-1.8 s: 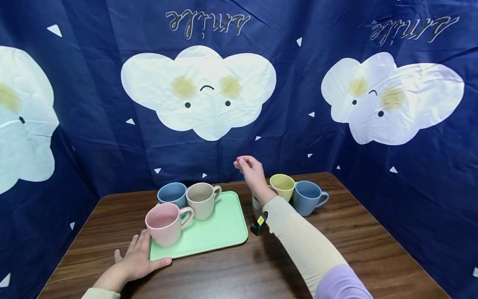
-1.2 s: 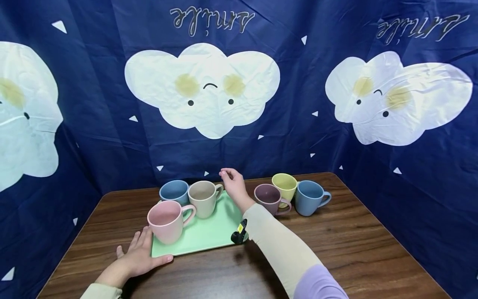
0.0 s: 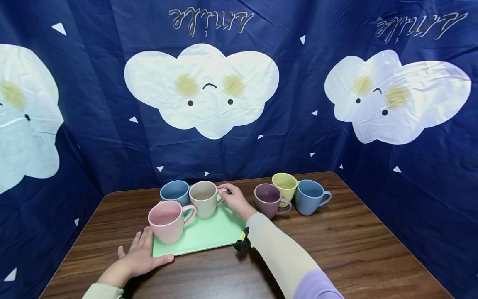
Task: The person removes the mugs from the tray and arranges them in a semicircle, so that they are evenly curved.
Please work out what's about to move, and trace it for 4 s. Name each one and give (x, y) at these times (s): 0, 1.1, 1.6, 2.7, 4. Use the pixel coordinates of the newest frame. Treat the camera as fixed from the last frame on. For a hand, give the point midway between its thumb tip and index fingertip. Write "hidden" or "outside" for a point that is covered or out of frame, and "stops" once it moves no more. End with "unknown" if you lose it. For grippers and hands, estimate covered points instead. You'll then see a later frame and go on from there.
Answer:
beige mug: (204, 199) (203, 195) (212, 184) (251, 170) (311, 184)
right hand: (211, 190) (212, 191) (221, 180) (263, 166) (324, 182)

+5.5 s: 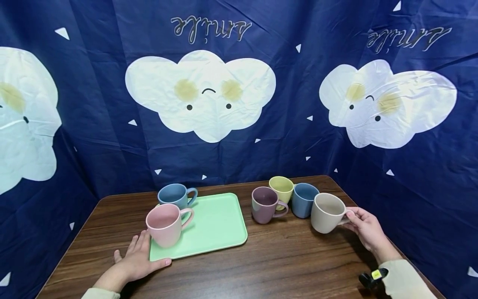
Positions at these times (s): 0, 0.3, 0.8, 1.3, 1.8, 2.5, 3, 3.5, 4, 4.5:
right hand: (341, 212) (340, 215) (339, 217) (339, 217) (338, 216) (337, 185) (306, 159) (260, 158) (212, 175) (186, 200)

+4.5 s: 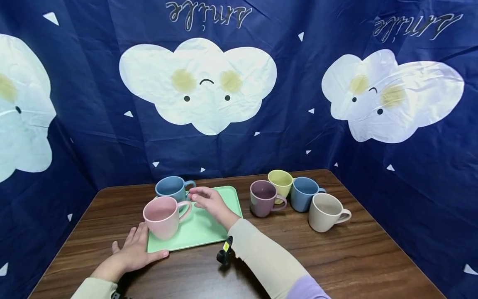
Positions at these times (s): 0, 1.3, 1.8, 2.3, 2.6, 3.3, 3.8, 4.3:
pink mug: (162, 218) (169, 214) (187, 209) (207, 207) (221, 207) (255, 209) (276, 215) (277, 220)
right hand: (183, 194) (181, 207) (199, 201) (219, 201) (233, 201) (267, 206) (288, 213) (289, 219)

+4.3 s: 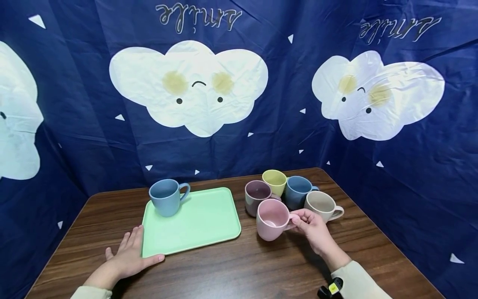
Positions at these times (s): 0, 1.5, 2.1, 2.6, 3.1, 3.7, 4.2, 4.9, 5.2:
pink mug: (272, 219) (302, 227) (311, 230) stops
right hand: (284, 218) (316, 228) (325, 231) (327, 231) (343, 198) (314, 155) (288, 172) (287, 184) (287, 182)

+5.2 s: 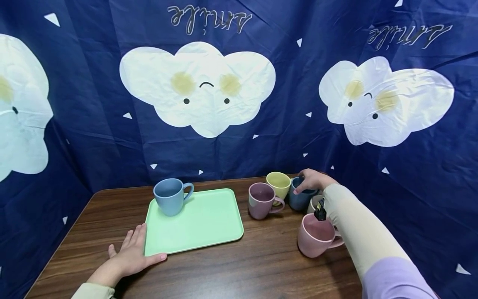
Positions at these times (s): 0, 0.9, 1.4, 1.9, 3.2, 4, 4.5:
beige mug: (315, 205) (315, 205) (315, 205) (315, 205) (315, 205) (327, 206) (326, 206)

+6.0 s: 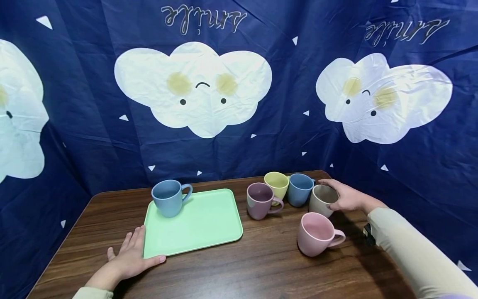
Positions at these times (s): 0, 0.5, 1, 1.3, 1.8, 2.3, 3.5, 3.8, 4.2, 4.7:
pink mug: (315, 234) (315, 234) (315, 234) (316, 234) (327, 230) (333, 227) stops
right hand: (318, 194) (314, 190) (307, 221) (307, 229) (319, 225) (327, 221) (302, 175) (268, 163) (226, 158) (191, 172)

